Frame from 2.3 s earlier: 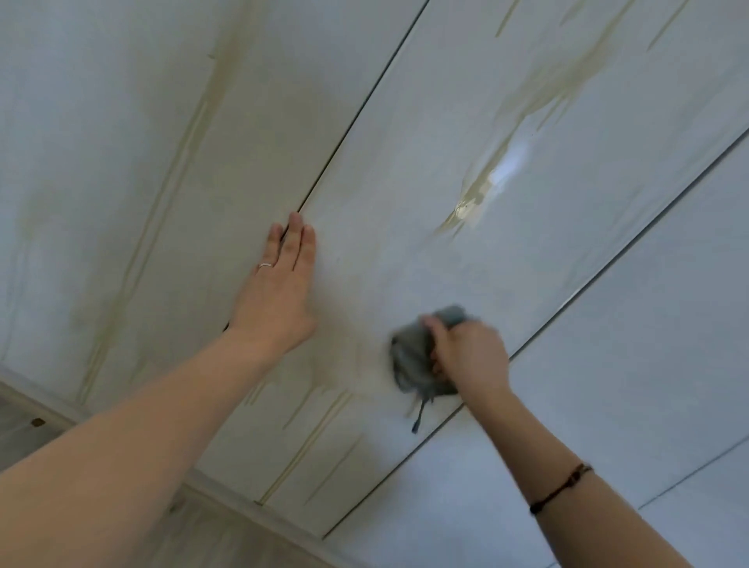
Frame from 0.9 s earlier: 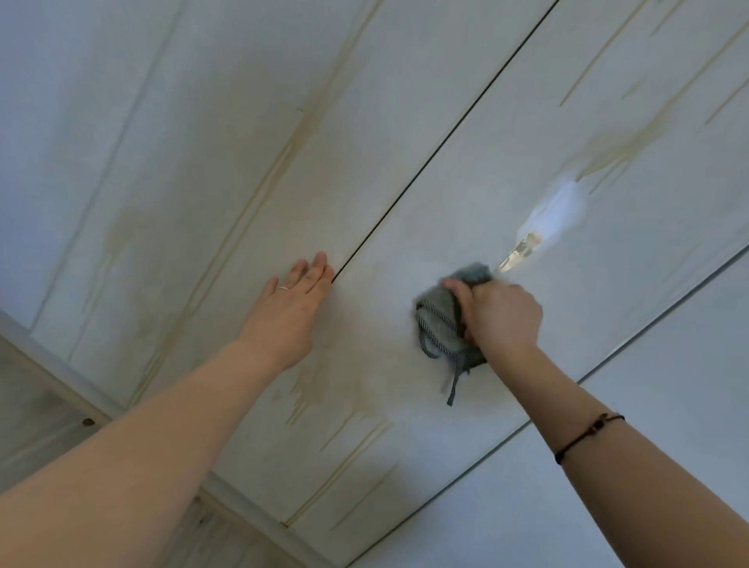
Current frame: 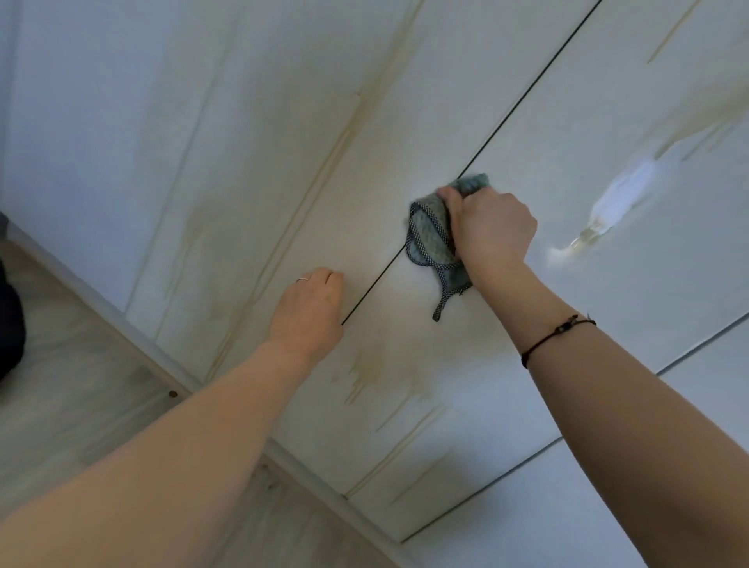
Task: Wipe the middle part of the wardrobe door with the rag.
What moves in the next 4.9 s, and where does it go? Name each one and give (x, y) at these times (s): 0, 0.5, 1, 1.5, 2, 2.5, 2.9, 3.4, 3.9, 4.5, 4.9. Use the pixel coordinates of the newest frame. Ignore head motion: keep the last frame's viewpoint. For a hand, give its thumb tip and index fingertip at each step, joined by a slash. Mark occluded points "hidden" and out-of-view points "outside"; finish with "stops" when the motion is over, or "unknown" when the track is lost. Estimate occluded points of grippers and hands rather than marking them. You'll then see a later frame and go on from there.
gray-green cleaning rag: (439, 232) (309, 397) (331, 358) (378, 344) (367, 376) (419, 355) (419, 357) (445, 368) (448, 439) (548, 395) (532, 436)
left hand: (316, 312)/(335, 281) (302, 353)/(309, 343) (320, 380)/(319, 381) (377, 346)/(367, 340) (370, 367)/(365, 369) (408, 360)/(408, 365) (409, 364)/(413, 370) (437, 365)/(444, 371) (450, 426)/(448, 429) (536, 405)/(540, 403) (526, 451)/(523, 451)
right hand: (443, 186)/(474, 210) (325, 354)/(325, 363) (331, 356)/(332, 382) (378, 381)/(378, 408) (376, 437)/(396, 458) (387, 459)/(404, 490) (447, 453)/(461, 483) (505, 435)/(510, 480) (549, 429)/(552, 484) (552, 465)/(570, 514) (508, 497)/(516, 518)

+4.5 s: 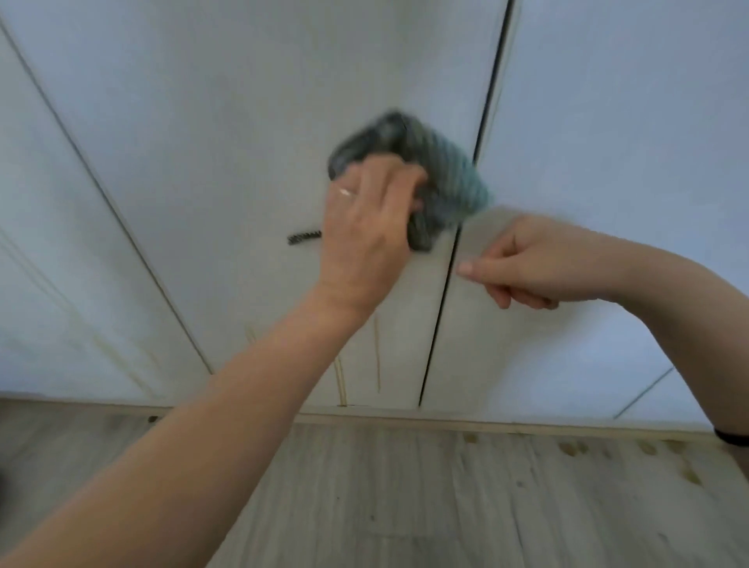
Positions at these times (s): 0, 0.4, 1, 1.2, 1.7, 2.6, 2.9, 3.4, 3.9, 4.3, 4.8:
gray-green cleaning rag: (412, 173) (438, 236) (534, 225) (506, 177) (413, 250) (382, 307) (389, 392) (425, 376) (433, 364) (431, 341) (329, 306)
left hand: (404, 198)/(410, 191) (437, 259)/(439, 260) (498, 281)/(529, 240) (491, 247)/(510, 186) (387, 288)/(422, 255) (365, 322)/(386, 297) (353, 412)/(373, 401) (388, 397)/(412, 380) (397, 384)/(419, 362) (405, 361)/(423, 336) (309, 350)/(331, 311)
right hand: (455, 260)/(504, 301) (438, 324)/(461, 340) (459, 353)/(488, 368) (428, 277)/(461, 316) (432, 195)/(426, 221) (413, 243)/(437, 280) (414, 249)/(438, 285) (418, 267)/(442, 295) (419, 268)/(443, 295) (418, 268)/(440, 295) (407, 268)/(433, 296)

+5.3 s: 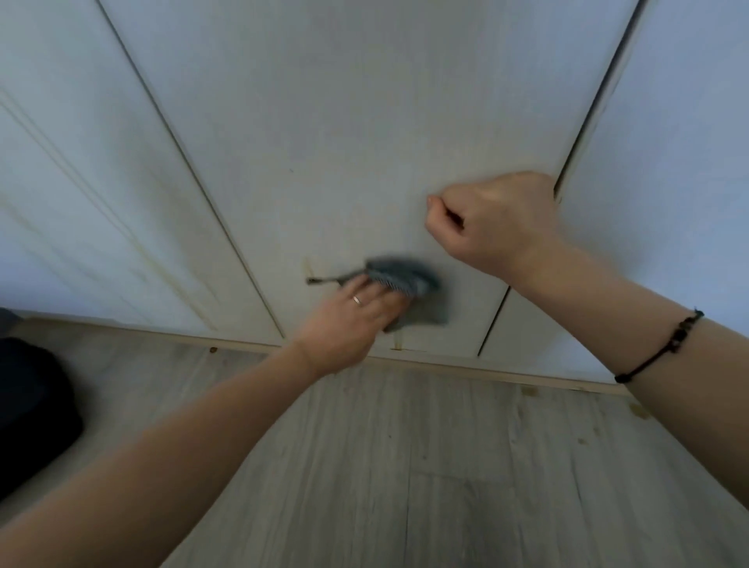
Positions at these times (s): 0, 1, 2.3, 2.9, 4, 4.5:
gray-green cleaning rag: (405, 289) (310, 278) (290, 233) (313, 229) (337, 331) (334, 325)
left hand: (367, 319)/(397, 292) (305, 336)/(304, 280) (235, 215)/(242, 209) (249, 222)/(269, 218) (334, 341)/(336, 346) (344, 352)/(338, 347)
right hand: (442, 187)/(470, 218) (426, 186)/(468, 213) (429, 181)/(469, 212) (430, 186)/(470, 218) (427, 208)/(464, 235) (426, 210)/(462, 234)

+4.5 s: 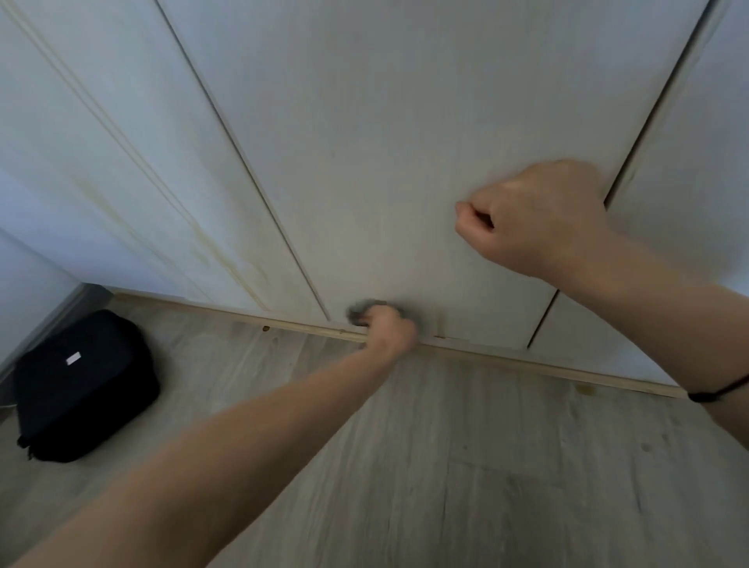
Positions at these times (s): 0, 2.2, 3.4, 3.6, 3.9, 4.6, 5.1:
gray-green cleaning rag: (377, 312) (446, 339) (384, 336) (429, 343) (419, 344) (500, 348) (561, 198)
left hand: (386, 338)/(381, 333) (479, 357)/(465, 354) (416, 358)/(401, 353) (463, 361)/(447, 354) (467, 363)/(447, 355) (576, 372)/(560, 363) (534, 294)/(555, 258)
right hand: (472, 194)/(512, 219) (477, 202)/(518, 226) (474, 209)/(513, 232) (476, 208)/(516, 233) (482, 214)/(523, 237) (520, 272)/(568, 297) (546, 218)/(572, 254)

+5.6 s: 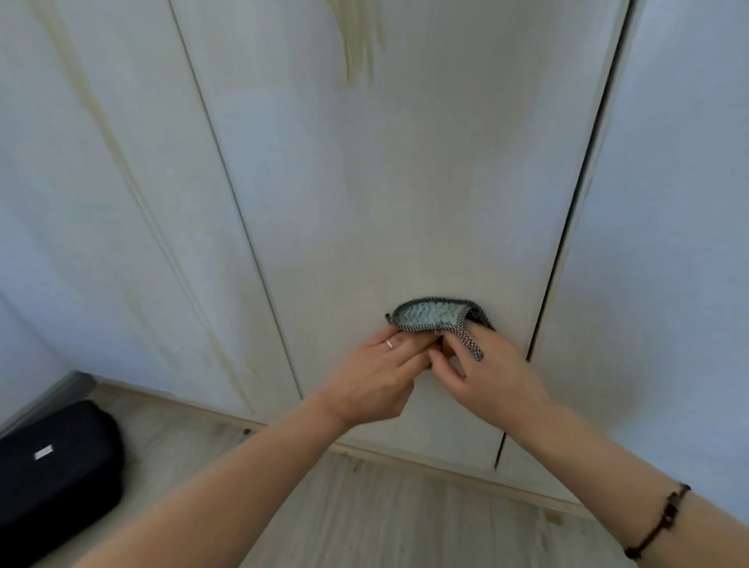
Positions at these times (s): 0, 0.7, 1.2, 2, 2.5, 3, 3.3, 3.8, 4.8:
gray-green cleaning rag: (439, 317) (319, 269) (353, 97) (260, 140) (257, 122) (271, 83) outside outside (209, 33)
left hand: (407, 372)/(434, 355) (213, 242)/(214, 179) (233, 231)/(228, 172) (46, 18)/outside outside outside outside outside outside
right hand: (440, 349)/(444, 340) (322, 296)/(314, 278) (325, 144)/(340, 109) (271, 168)/(257, 148) (240, 171)/(236, 147) (267, 115)/(256, 101) outside outside (203, 32)/(194, 29)

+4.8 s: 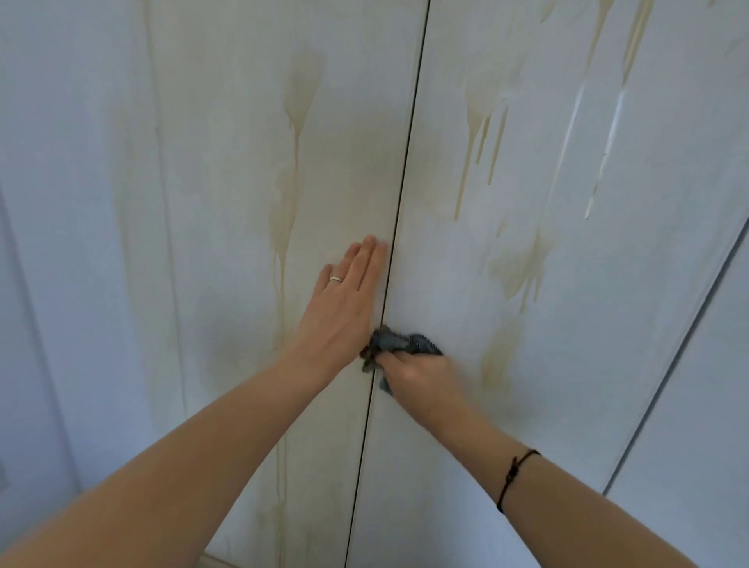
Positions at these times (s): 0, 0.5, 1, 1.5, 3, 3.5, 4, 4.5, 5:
gray-green cleaning rag: (398, 350) (527, 276) (538, 270) (589, 227) (622, 383) (641, 332) (691, 250) (744, 133) (727, 95)
left hand: (347, 305)/(375, 244) (373, 302)/(375, 251) (379, 297)/(371, 252) (375, 301)/(375, 249) (385, 227)/(381, 174) (389, 228)/(381, 175) (386, 225)/(376, 172) (386, 228)/(375, 179) (377, 228)/(370, 194)
right hand: (394, 349)/(389, 345) (505, 287)/(501, 281) (522, 281)/(514, 272) (568, 240)/(562, 238) (612, 378)/(601, 377) (633, 321)/(634, 330) (681, 241)/(680, 255) (739, 122)/(744, 131) (707, 74)/(716, 94)

